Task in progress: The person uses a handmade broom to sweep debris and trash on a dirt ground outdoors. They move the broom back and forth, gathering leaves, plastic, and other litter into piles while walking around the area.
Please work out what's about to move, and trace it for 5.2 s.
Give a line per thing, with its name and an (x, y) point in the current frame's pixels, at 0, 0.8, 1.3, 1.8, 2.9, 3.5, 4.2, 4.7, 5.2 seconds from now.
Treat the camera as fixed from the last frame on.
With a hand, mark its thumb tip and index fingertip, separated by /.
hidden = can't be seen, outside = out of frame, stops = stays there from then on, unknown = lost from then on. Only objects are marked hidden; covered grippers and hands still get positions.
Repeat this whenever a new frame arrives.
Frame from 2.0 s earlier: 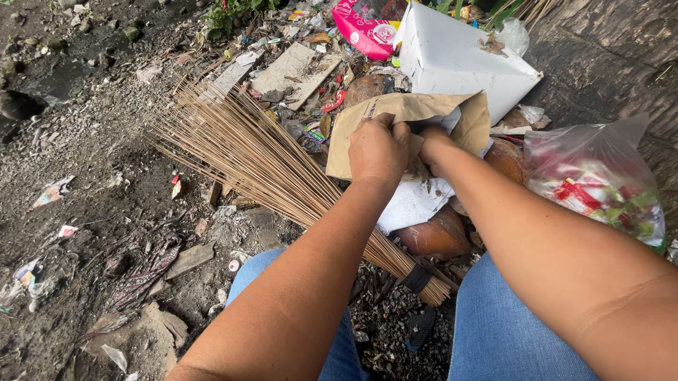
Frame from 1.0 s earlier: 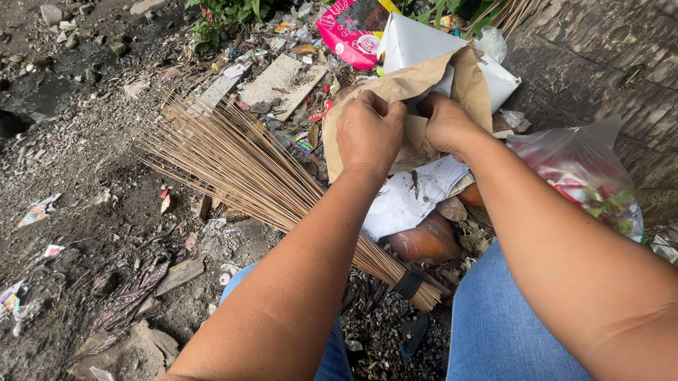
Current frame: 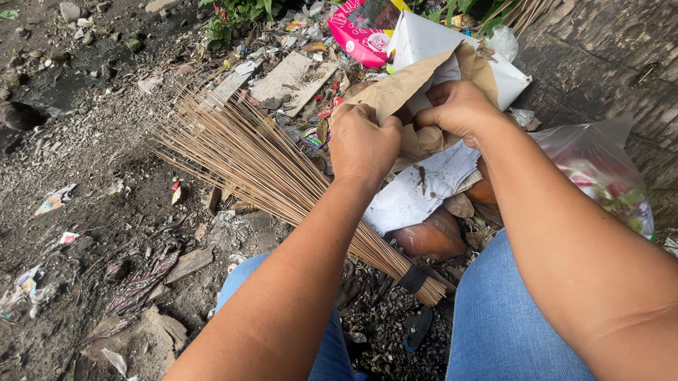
brown printed paper bag: (422, 101) (420, 114) (422, 118) (408, 133) (389, 142) (388, 148) (434, 110) (470, 110) (481, 123)
left hand: (390, 123)/(377, 128) (391, 131)/(378, 137) (390, 132)/(377, 143) (390, 133)/(373, 137) (371, 135)/(353, 140) (370, 140)/(356, 143) (434, 92)/(430, 99) (381, 137)/(379, 141) (358, 157)/(353, 163)
right hand: (420, 125)/(423, 103) (438, 134)/(422, 93) (430, 132)/(418, 109) (431, 144)/(404, 128) (425, 146)/(402, 127) (426, 150)/(401, 131) (450, 142)/(465, 112) (522, 97)/(547, 81) (396, 195)/(402, 175)

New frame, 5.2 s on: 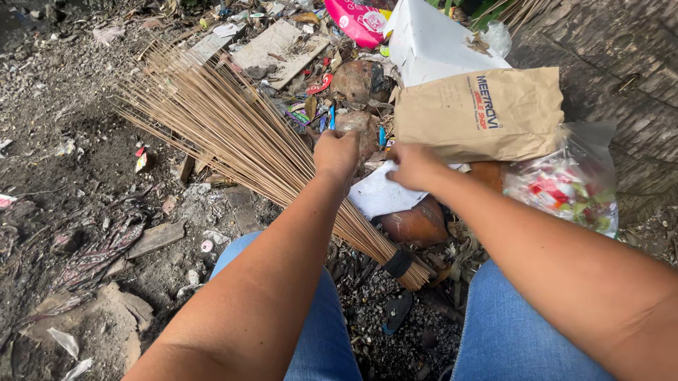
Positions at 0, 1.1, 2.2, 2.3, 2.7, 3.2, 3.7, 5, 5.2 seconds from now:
stick broom with black binding: (271, 153) (281, 131) hidden hidden hidden outside outside outside outside
left hand: (353, 133)/(347, 140) (321, 161)/(315, 169) unknown
right hand: (387, 177)/(393, 157) (382, 198)/(399, 166) unknown

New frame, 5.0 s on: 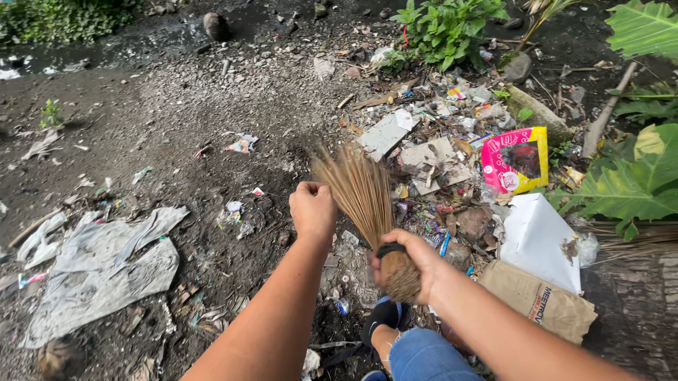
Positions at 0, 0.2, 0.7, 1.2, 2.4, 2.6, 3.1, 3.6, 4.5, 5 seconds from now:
stick broom with black binding: (371, 217) (421, 199) (384, 162) (409, 133) (367, 77) (341, 70) (393, 59) (417, 60) (330, 41) (334, 6)
left hand: (322, 188)/(321, 192) (338, 166)/(336, 170) (343, 123)/(341, 128) (331, 114)/(332, 120) (310, 44)/(310, 53) (309, 38)/(308, 47) (311, 28)/(311, 36) (338, 24)/(335, 35) (348, 49)/(347, 59) (326, 21)/(321, 31)
right hand: (386, 236)/(377, 252) (436, 200)/(427, 214) (395, 173)/(390, 186) (404, 140)/(392, 155) (348, 82)/(341, 94) (352, 78)/(341, 91) (376, 65)/(369, 75) (402, 61)/(396, 71) (416, 11)/(402, 45) (396, 13)/(385, 39)

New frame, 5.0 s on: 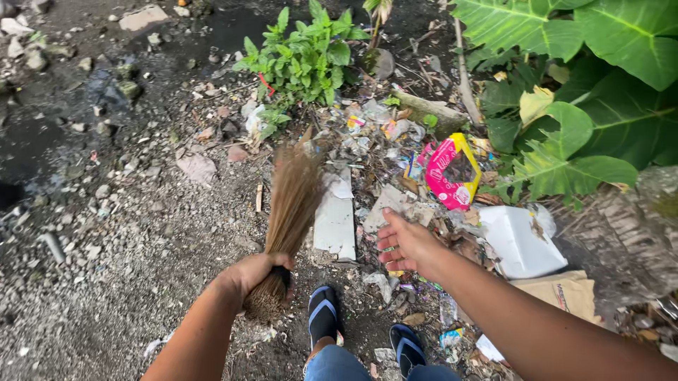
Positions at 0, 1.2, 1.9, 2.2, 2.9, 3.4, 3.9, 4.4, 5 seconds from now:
stick broom with black binding: (284, 231) (316, 198) (299, 188) (300, 178) (297, 186) (315, 230) (308, 202) (290, 175) (272, 162)
left hand: (293, 263)/(294, 278) (312, 225)/(303, 226) (303, 218)/(294, 213) (274, 226)/(263, 204) (280, 234)/(268, 215) (326, 223)/(332, 236) (322, 221)/(324, 233) (283, 193)/(291, 204) (137, 151)/(144, 163)
right hand: (386, 213)/(381, 239) (411, 223)/(410, 237) (402, 213)/(399, 229) (400, 214)/(397, 229) (390, 235)/(388, 248) (403, 235)/(401, 248) (392, 236)/(390, 249) (293, 182)/(285, 214) (279, 157)/(279, 167)

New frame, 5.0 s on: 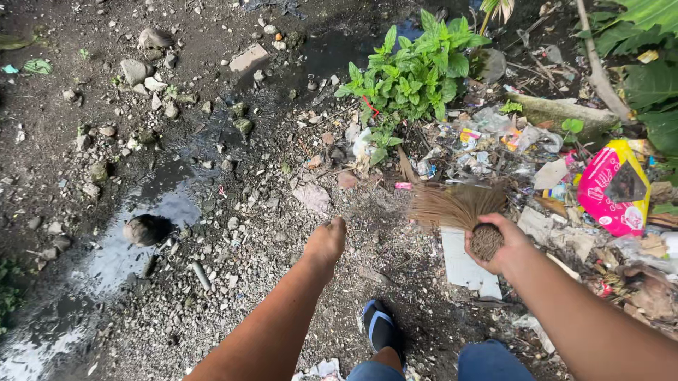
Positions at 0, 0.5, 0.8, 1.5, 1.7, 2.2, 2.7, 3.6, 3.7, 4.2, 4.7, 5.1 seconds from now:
stick broom with black binding: (464, 217) (376, 201) (449, 178) (331, 118) (296, 128) (328, 127) (320, 134) (370, 139) (378, 130) (357, 127) (355, 119) (412, 130)
crumpled white plastic scrap: (362, 146) (362, 146) (362, 146) (362, 146) (362, 146) (362, 146) (362, 146) (402, 114) (413, 105) (434, 102) (434, 102) (471, 131)
left hand: (338, 220)/(333, 226) (332, 192)/(327, 195) (323, 182)/(319, 187) (334, 136)/(346, 150) (319, 140)/(325, 152) (297, 146)/(299, 156) (320, 153)/(316, 158) (347, 159)/(345, 155) (337, 147)/(342, 152) (359, 152)/(356, 156) (345, 144)/(337, 152) (398, 149)/(391, 153)
right hand: (476, 213)/(471, 221) (391, 216)/(388, 230) (450, 180)/(442, 188) (355, 120)/(339, 142) (364, 136)/(350, 166) (381, 147)/(366, 173) (399, 157)/(384, 182) (407, 161)/(393, 187) (408, 156)/(394, 181) (415, 171)/(399, 195) (408, 156)/(394, 182) (436, 189)/(418, 210)

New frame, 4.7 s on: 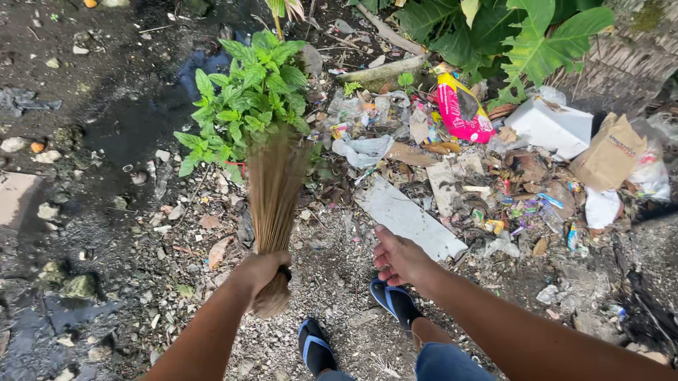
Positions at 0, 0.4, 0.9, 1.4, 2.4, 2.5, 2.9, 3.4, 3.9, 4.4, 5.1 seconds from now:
stick broom with black binding: (273, 220) (342, 188) (319, 213) (377, 170) (346, 212) (356, 219) (398, 182) (373, 244) (305, 226) (286, 204) (333, 197)
crumpled white plastic scrap: (362, 151) (383, 148) (374, 134) (374, 134) (374, 134) (374, 134) (374, 134) (374, 134) hidden hidden hidden
left hand: (288, 258)/(281, 270) (347, 219)/(336, 223) (350, 236)/(347, 250) (362, 229)/(355, 227) (379, 230)/(374, 244) (378, 224)/(375, 241) (396, 213)/(400, 226) (271, 221)/(273, 232) (189, 264)/(199, 265) (158, 290)/(162, 290) (211, 259)/(215, 258)
right hand: (376, 226)/(374, 257) (425, 237)/(416, 265) (431, 229)/(420, 257) (446, 232)/(429, 260) (449, 236)/(436, 266) (446, 239)/(433, 267) (404, 207)/(383, 234) (401, 263)/(407, 269) (292, 258)/(291, 263) (269, 228)/(269, 234) (318, 240)/(318, 245)

